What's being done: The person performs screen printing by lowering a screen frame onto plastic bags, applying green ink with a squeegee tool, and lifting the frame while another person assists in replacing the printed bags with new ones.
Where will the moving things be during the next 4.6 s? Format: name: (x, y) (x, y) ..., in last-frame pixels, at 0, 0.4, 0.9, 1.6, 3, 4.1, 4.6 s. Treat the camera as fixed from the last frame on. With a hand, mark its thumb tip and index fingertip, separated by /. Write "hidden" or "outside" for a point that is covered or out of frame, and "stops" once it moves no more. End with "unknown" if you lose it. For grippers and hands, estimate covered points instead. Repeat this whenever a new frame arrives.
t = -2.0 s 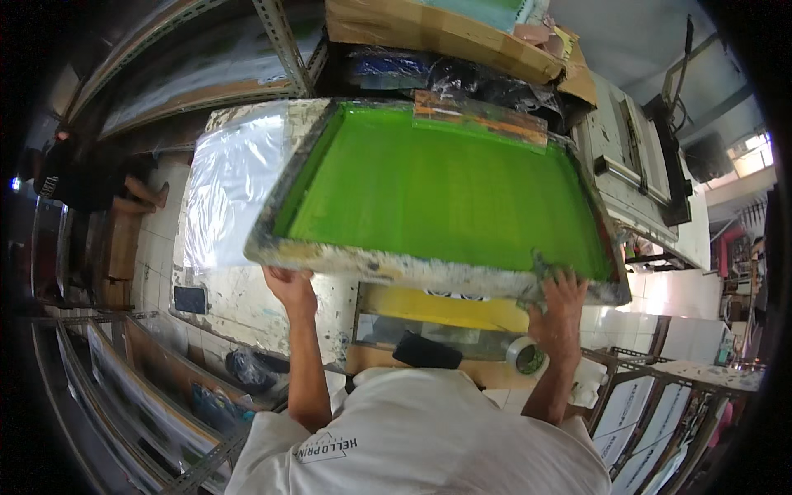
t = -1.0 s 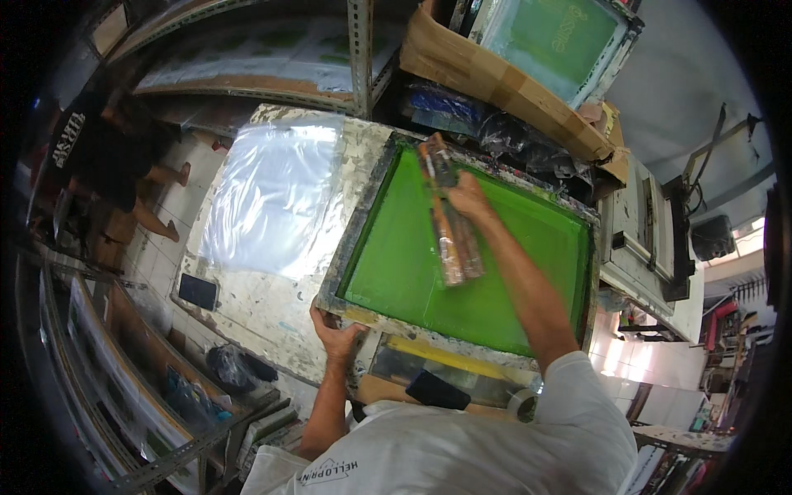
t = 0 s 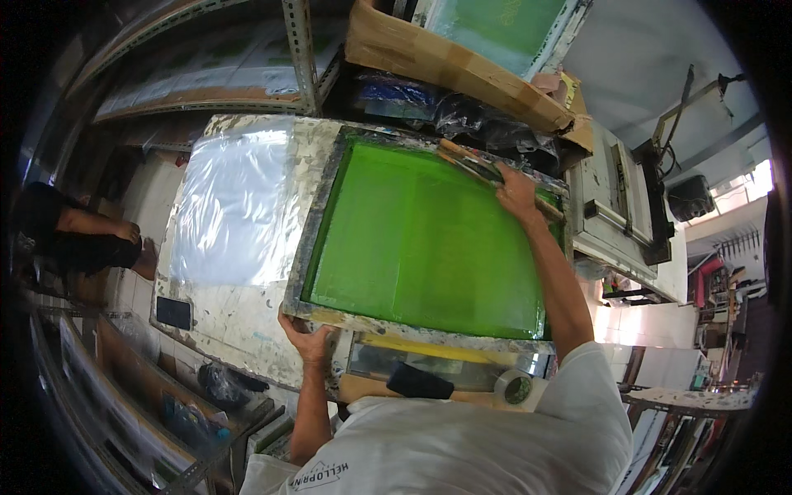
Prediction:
screen printing frame with green mesh: (428, 238) (433, 240) (440, 243) (433, 242) (517, 199) (450, 178) (447, 173)
wooden squeegee: (501, 181) (487, 198) (480, 309) (478, 233) (502, 158) stops
clear plastic bag: hidden hidden hidden hidden (459, 264) (265, 233) (155, 205)
left hand: (333, 323)/(286, 302) (331, 322)/(285, 301) (338, 319)/(284, 293) (330, 324)/(286, 302) (378, 293)/(355, 277) (192, 273)/(169, 288) (266, 264)/(262, 264)
right hand: (502, 188)/(499, 166) (488, 205)/(479, 187) (487, 318)/(483, 296) (475, 244)/(479, 216) (585, 255)/(604, 217) (589, 265)/(604, 231) (592, 263)/(607, 224)

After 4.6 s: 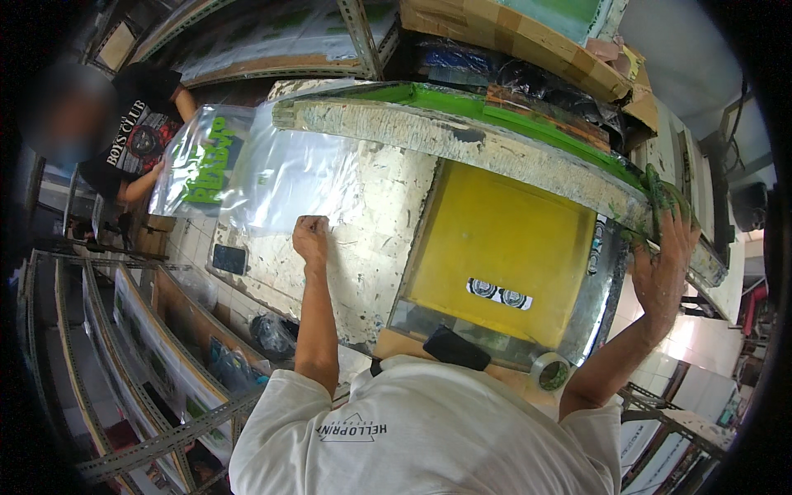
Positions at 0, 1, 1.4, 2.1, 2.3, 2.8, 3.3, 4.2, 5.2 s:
screen printing frame with green mesh: (495, 130) (550, 151) (550, 152) (545, 156) (544, 155) (528, 180) (491, 207) stops
wooden squeegee: (549, 116) (549, 116) (549, 116) (549, 116) (549, 116) (549, 116) (549, 116) (537, 210) (529, 208)
clear plastic bag: (297, 173) (507, 233) (510, 240) (513, 240) (514, 240) (518, 262) stops
left hand: (322, 218)/(319, 218) (531, 257)/(542, 216) (542, 270)/(552, 229) (520, 263)/(535, 221) (501, 271)/(516, 221) (438, 233)/(403, 205) (356, 270)/(330, 252) (364, 269)/(334, 249) (361, 274)/(337, 253)
right hand: (642, 241)/(660, 198) (638, 233)/(655, 186) (635, 235)/(654, 188) (631, 235)/(652, 195) (634, 236)/(653, 196) (604, 284)/(623, 253) (558, 233)/(575, 201) (540, 220)/(534, 204) (531, 232)/(534, 197)

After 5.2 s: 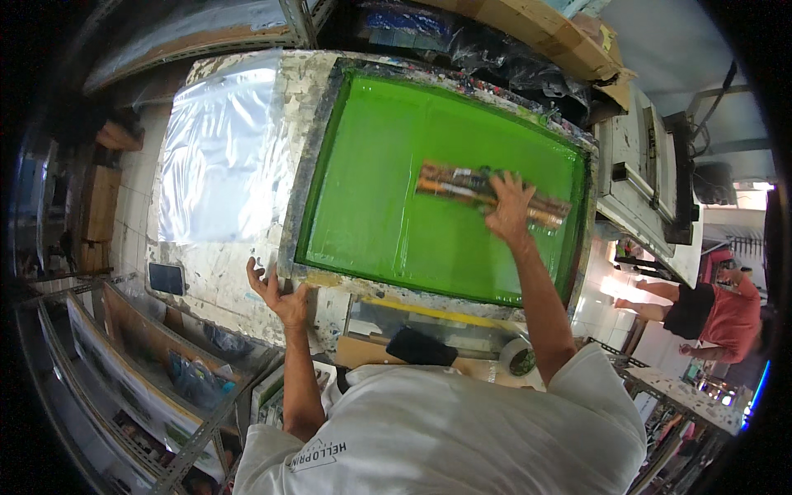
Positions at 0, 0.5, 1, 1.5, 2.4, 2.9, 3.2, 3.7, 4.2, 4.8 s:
screen printing frame with green mesh: (443, 188) (442, 191) (469, 199) (553, 142) (475, 121) (464, 116) (461, 112) (464, 116) (517, 144) (533, 153)
wooden squeegee: (493, 196) (503, 119) (537, 107) stops
clear plastic bag: (491, 274) (491, 274) (491, 274) (491, 274) (272, 213) (193, 210) (177, 245) stops
clear plastic bag: (220, 155) (220, 155) (220, 155) (220, 155) hidden hidden (246, 209) (344, 195) (431, 206) (468, 224)
left hand: (307, 278)/(277, 260) (303, 282)/(276, 264) (279, 266)/(236, 252) (355, 240)/(332, 227) (201, 228)/(198, 229) (198, 237)/(177, 251) (239, 228)/(236, 226) (382, 232)/(374, 199) (466, 242)/(476, 209) (505, 272)/(515, 241)
right hand: (490, 213)/(493, 175) (497, 129)/(502, 98) (532, 321)/(535, 275) (649, 232)/(668, 192) (638, 248)/(657, 209) (642, 248)/(659, 213) (642, 242)/(662, 206) (639, 249)/(658, 210) (630, 253)/(655, 216) (627, 248)/(654, 216)

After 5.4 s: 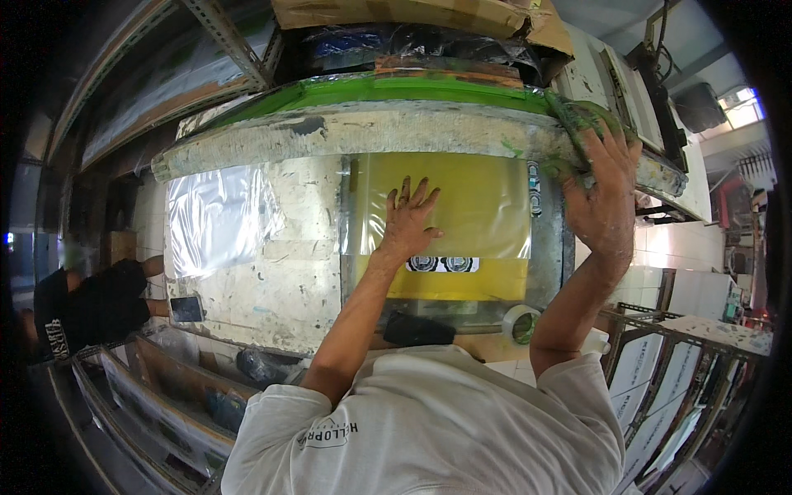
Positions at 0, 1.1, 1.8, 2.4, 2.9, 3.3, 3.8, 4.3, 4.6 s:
screen printing frame with green mesh: (421, 114) (404, 175) (404, 177) (405, 177) (410, 175) (405, 181) (409, 182) (407, 148) (418, 105)
wooden squeegee: (448, 72) (448, 72) (446, 93) (458, 252) (457, 241) (449, 146) (442, 93) (445, 71) (445, 71)
clear plastic bag: (436, 205) hidden hidden hidden hidden hidden hidden (420, 242) (420, 242)
left hand: (441, 233)/(436, 191) (283, 274)/(257, 258) (305, 282)/(271, 272) (310, 281)/(270, 268) (311, 280)/(278, 269) (308, 283)/(275, 272) (303, 287)/(274, 275) (237, 236)/(196, 233) (327, 226)/(295, 213)
right hand: (563, 168)/(572, 117) (505, 279)/(508, 239) (454, 101)/(443, 83) (474, 255)/(468, 240) (465, 258)/(457, 225) (446, 162)/(454, 129) (445, 107)/(439, 73) (539, 239)/(540, 194) (570, 167)/(575, 111)

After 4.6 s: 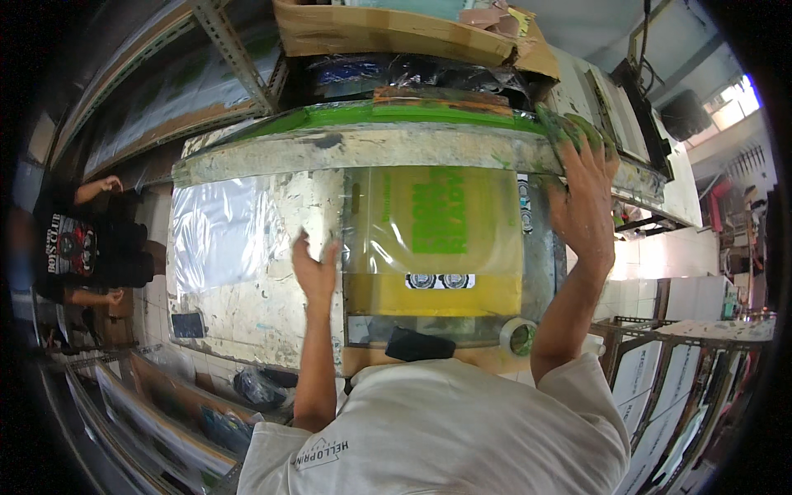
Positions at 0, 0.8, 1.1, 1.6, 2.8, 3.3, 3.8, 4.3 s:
screen printing frame with green mesh: (421, 131) (411, 128) (381, 128) (380, 125) (418, 129) (427, 133) stops
clear plastic bag: (431, 220) (355, 214) (257, 227) (148, 243) hidden hidden hidden hidden
clear plastic bag: (223, 229) (223, 229) (223, 228) (223, 226) (397, 219) (435, 226) stops
left hand: (332, 245)/(302, 233) (270, 243)/(269, 246) (205, 279)/(202, 280) (261, 267)/(255, 264) (427, 237)/(418, 203) (459, 257)/(456, 223) (460, 262)/(459, 227) (436, 262)/(434, 216)
right hand: (554, 181)/(557, 131) (556, 173)/(562, 127) (568, 180)/(572, 135) (571, 178)/(574, 133) (558, 181)/(563, 134) (556, 182)/(563, 135) stops

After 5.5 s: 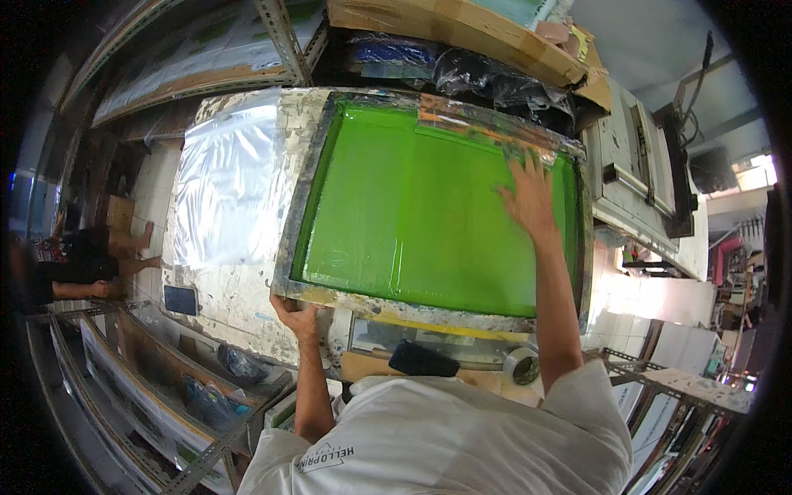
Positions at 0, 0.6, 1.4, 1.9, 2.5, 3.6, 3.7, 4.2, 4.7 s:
screen printing frame with green mesh: (436, 210) (432, 208) (438, 210) (434, 207) (437, 210) (491, 154) (486, 154) (458, 144) (441, 134)
wooden squeegee: (489, 127) (491, 131) (483, 292) (483, 219) (489, 128) (501, 110) stops
clear plastic bag: hidden hidden hidden hidden hidden (463, 231) (464, 232) (377, 222) (252, 224)
left hand: (317, 297)/(274, 283) (324, 296)/(278, 280) (326, 295)/(280, 276) (321, 300)/(286, 282) (317, 302)/(279, 285) (378, 266)/(364, 257) (381, 263)/(373, 258) (284, 233)/(283, 234) (196, 270)/(180, 277)
right hand: (505, 190)/(512, 157) (489, 137)/(482, 116) (493, 299)/(485, 279) (482, 237)/(485, 203) (485, 141)/(486, 106) (612, 240)/(631, 205) (612, 240)/(631, 206) (614, 241)/(632, 206) (620, 244)/(636, 209)

